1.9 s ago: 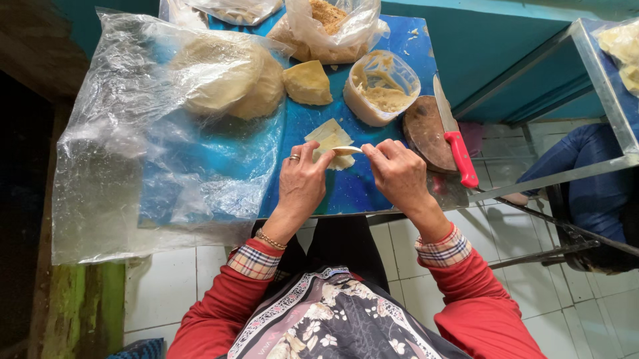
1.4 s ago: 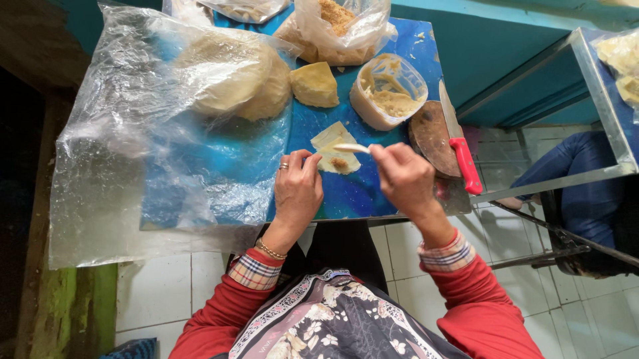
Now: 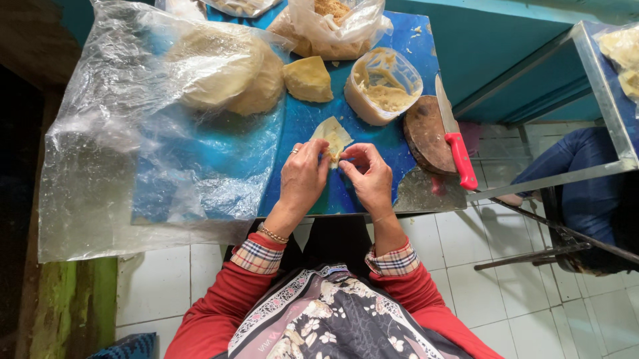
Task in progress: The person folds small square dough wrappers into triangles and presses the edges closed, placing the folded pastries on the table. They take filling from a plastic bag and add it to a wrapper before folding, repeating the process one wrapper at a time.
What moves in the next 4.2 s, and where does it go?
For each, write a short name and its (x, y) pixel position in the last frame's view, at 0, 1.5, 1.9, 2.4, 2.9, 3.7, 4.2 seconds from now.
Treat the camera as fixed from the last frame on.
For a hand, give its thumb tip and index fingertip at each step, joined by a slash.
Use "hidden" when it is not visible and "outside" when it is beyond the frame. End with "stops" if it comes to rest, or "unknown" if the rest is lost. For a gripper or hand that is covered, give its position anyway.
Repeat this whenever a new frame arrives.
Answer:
thin dough wrapper: (334, 154) (335, 178) (334, 180) (334, 178) (333, 173) (336, 172) (337, 161)
left hand: (328, 156)/(324, 149) (332, 192)/(327, 190) (329, 187)/(326, 186) (330, 186)/(326, 187) (329, 184)/(327, 185) (329, 180)/(331, 172) (309, 157)/(317, 148)
right hand: (340, 161)/(348, 151) (338, 188)/(337, 182) (338, 192)/(337, 184) (338, 188)/(342, 179) (337, 184)/(341, 177) (343, 179)/(340, 172) (339, 165)/(339, 151)

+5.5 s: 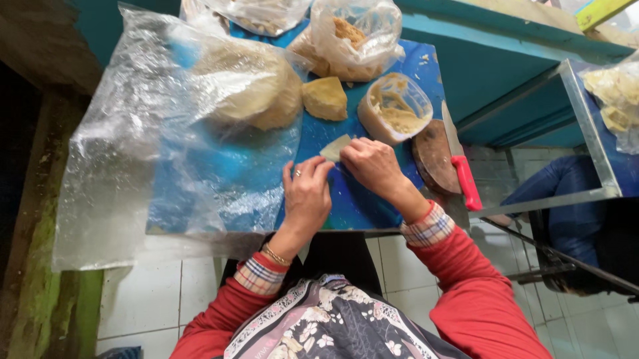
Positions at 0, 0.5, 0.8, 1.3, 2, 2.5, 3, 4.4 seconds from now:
thin dough wrapper: (336, 149) (339, 173) (343, 179) (344, 182) (342, 183) (341, 181) (344, 186) (343, 190)
left hand: (324, 179)/(331, 165) (324, 193)/(329, 183) (323, 198)/(327, 190) (325, 203)/(330, 186) (323, 200)/(328, 181) (323, 201)/(326, 187) (327, 207)/(330, 191) (328, 215)/(334, 200)
right hand: (343, 158)/(348, 158) (350, 185)/(345, 182) (389, 134)/(391, 118) (390, 141)/(394, 130) (364, 178)/(342, 164) (381, 149)/(365, 136) (403, 157)/(399, 145) (359, 65)/(351, 56)

